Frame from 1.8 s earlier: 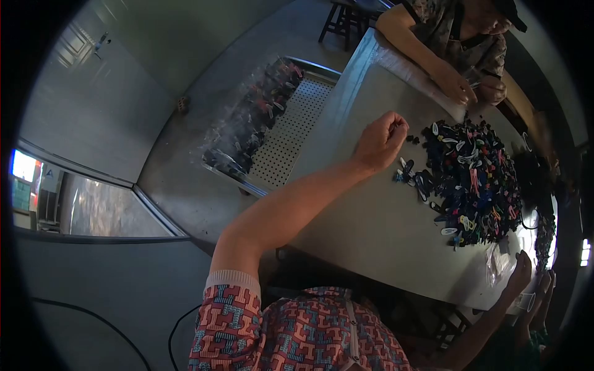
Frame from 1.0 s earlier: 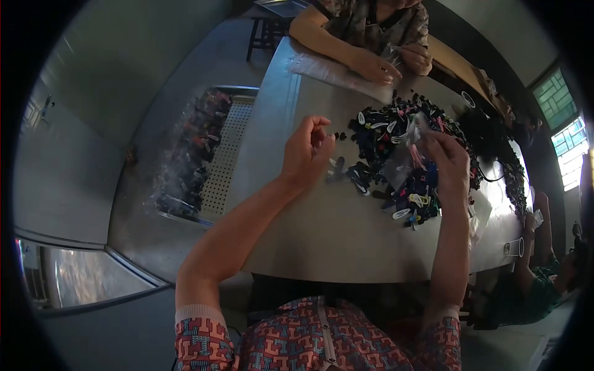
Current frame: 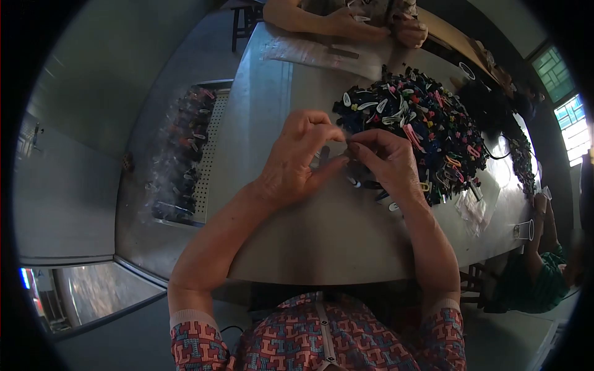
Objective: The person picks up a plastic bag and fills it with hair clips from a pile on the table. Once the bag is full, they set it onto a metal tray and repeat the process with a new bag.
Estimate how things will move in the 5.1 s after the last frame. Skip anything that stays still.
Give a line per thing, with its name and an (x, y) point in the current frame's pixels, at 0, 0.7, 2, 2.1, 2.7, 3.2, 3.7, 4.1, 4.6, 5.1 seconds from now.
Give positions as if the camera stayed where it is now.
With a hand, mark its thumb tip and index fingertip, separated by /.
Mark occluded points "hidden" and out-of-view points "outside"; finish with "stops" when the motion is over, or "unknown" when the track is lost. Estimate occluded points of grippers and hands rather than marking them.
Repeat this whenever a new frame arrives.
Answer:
clear plastic bag: (336, 153) (340, 154) (337, 154) (336, 158) (340, 157) (338, 152) (305, 107) (308, 109) stops
left hand: (339, 158)/(337, 132) (330, 161)/(332, 152) (336, 170)/(338, 138) (336, 166)/(335, 135) (326, 180)/(339, 136) (328, 174)/(337, 136) (307, 137)/(306, 104) (309, 138)/(308, 107) (309, 140)/(310, 110) (311, 141)/(311, 112)
right hand: (353, 147)/(349, 139) (359, 153)/(355, 136) (348, 167)/(346, 153) (344, 172)/(341, 160) (338, 185)/(333, 171) (336, 185)/(328, 174) (355, 168)/(343, 154) (370, 154)/(366, 144) (363, 164)/(363, 154) (362, 168)/(365, 161)

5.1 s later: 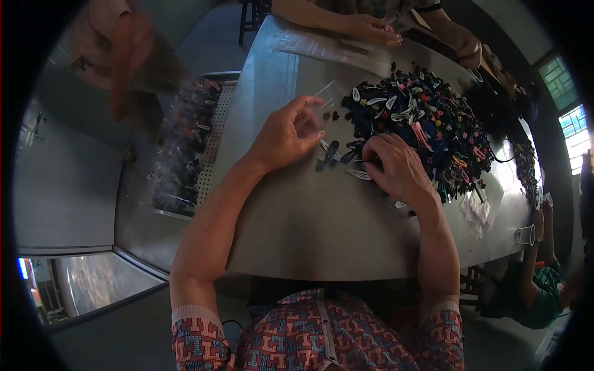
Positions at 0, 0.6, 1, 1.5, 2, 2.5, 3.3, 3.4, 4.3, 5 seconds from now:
clear plastic bag: (317, 104) (345, 140) (346, 142) (317, 104) (317, 105) (320, 110) (348, 146) (347, 144) (314, 106) (316, 107)
black snap hair clip: (357, 145) (358, 140) (338, 151) (312, 120) (312, 120) (315, 123) hidden hidden hidden hidden
white snap hair clip: (358, 174) (358, 174) (358, 174) (355, 174) (367, 167) (363, 170) (350, 153) (340, 148) hidden hidden
left hand: (320, 134)/(322, 105) (335, 155)/(343, 123) (338, 157)/(346, 125) (324, 133)/(320, 104) (323, 132)/(318, 105) (325, 134)/(321, 106) (340, 161)/(347, 130) (342, 160)/(348, 127) (321, 130)/(319, 103) (324, 132)/(323, 104)
right hand: (370, 163)/(374, 156) (370, 146)/(373, 138) (363, 150)/(364, 136) (370, 176)/(369, 165) (376, 172)/(379, 165) (373, 172)/(379, 166) (364, 155)/(366, 143) (363, 150)/(365, 139) (343, 171)/(344, 163) (332, 171)/(329, 163)

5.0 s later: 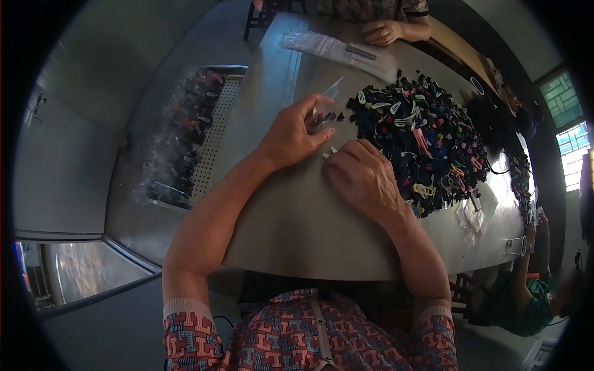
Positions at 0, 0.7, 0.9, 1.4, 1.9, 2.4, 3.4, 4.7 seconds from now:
clear plastic bag: (324, 106) (336, 114) (329, 113) (329, 111) (347, 137) (345, 131) (310, 114) (161, 182)
dark navy snap hair clip: (341, 140) (341, 118) (329, 120) (329, 118) hidden hidden hidden hidden
small blue hair clip: (323, 165) (323, 165) (317, 168) (336, 147) (361, 133) hidden hidden hidden
left hand: (330, 131)/(331, 103) (332, 139)/(333, 108) (331, 135)/(331, 105) (330, 134)/(331, 106) (340, 152)/(346, 122) (348, 159)/(352, 123) (309, 89)/(311, 89) (176, 181)/(162, 175)
right hand: (336, 170)/(333, 162) (362, 151)/(362, 145) (338, 174)/(332, 160) (343, 158)/(343, 145) (365, 142)/(370, 126) (358, 142)/(359, 126) (378, 130)/(371, 123) (354, 147)/(350, 142)

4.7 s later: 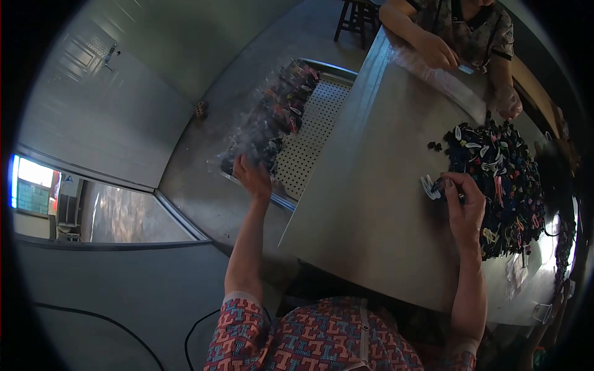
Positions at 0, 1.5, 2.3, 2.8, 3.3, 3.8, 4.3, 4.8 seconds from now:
clear plastic bag: hidden (520, 271) (529, 257) (541, 260) (478, 194) (459, 149) (455, 150) (460, 159)
left hand: (259, 163)/(246, 154) (418, 168)/(426, 153) (449, 164)/(453, 158) (456, 177)/(459, 171) (464, 203)/(466, 200) (461, 173)/(459, 175) (457, 167)/(456, 173) (463, 181)/(463, 182)
right hand: (449, 181)/(446, 176) (538, 245)/(540, 240) (540, 270)/(541, 267) (551, 271)/(553, 262) (496, 183)/(492, 167) (491, 187)/(488, 170) (484, 189)/(476, 175) (476, 188)/(471, 177)

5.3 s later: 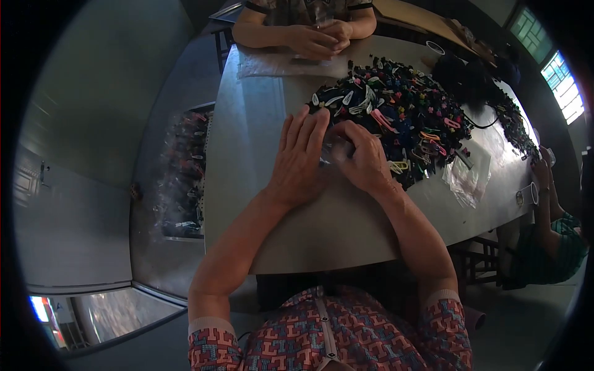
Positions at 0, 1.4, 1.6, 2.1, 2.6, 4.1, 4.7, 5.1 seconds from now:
clear plastic bag: (332, 151) (340, 154) (344, 157) (338, 152) (338, 151) (296, 120) (300, 122) (308, 128)
left hand: (330, 164)/(322, 111) (320, 155)/(321, 112) (323, 159)/(326, 117) (323, 160)/(329, 121) (325, 159)/(326, 124) (300, 139)/(285, 108) (300, 142)/(289, 110) (303, 146)/(296, 113)
right hand: (337, 142)/(335, 129) (324, 155)/(322, 149) (321, 156)/(324, 148) (320, 161)/(328, 147) (321, 150)/(332, 140) (338, 150)/(339, 141) (342, 138)/(344, 132) (340, 138)/(343, 135)

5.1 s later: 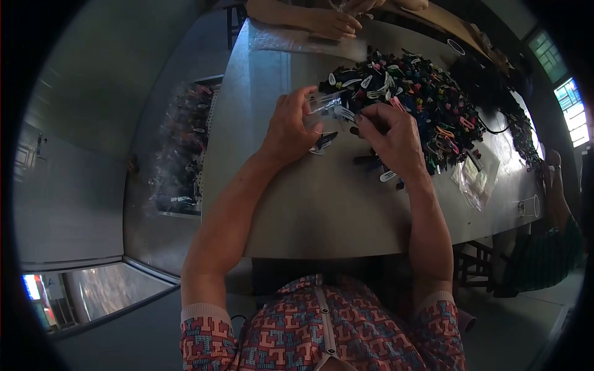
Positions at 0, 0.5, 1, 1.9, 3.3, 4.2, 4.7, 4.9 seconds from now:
clear plastic bag: (324, 107) (333, 121) (329, 119) (337, 127) (313, 102) (328, 115) (333, 121) (315, 102)
white snap hair clip: (346, 114) (333, 123) (323, 130) (331, 138) hidden hidden hidden hidden
dark blue snap hair clip: (327, 139) hidden hidden hidden (320, 144) (341, 114) (327, 127) hidden
left hand: (316, 125)/(313, 89) (320, 129)/(322, 94) (322, 130)/(320, 93) (324, 137)/(330, 101) (315, 119)/(306, 90) (320, 132)/(318, 97) (325, 136)/(326, 100) (322, 126)/(314, 95)
right hand: (360, 120)/(362, 117) (350, 126)/(352, 130) (351, 122)/(356, 133) (351, 117)/(350, 134) (334, 141)/(333, 134) (349, 125)/(344, 112) (342, 128)/(337, 114) (357, 112)/(353, 101)

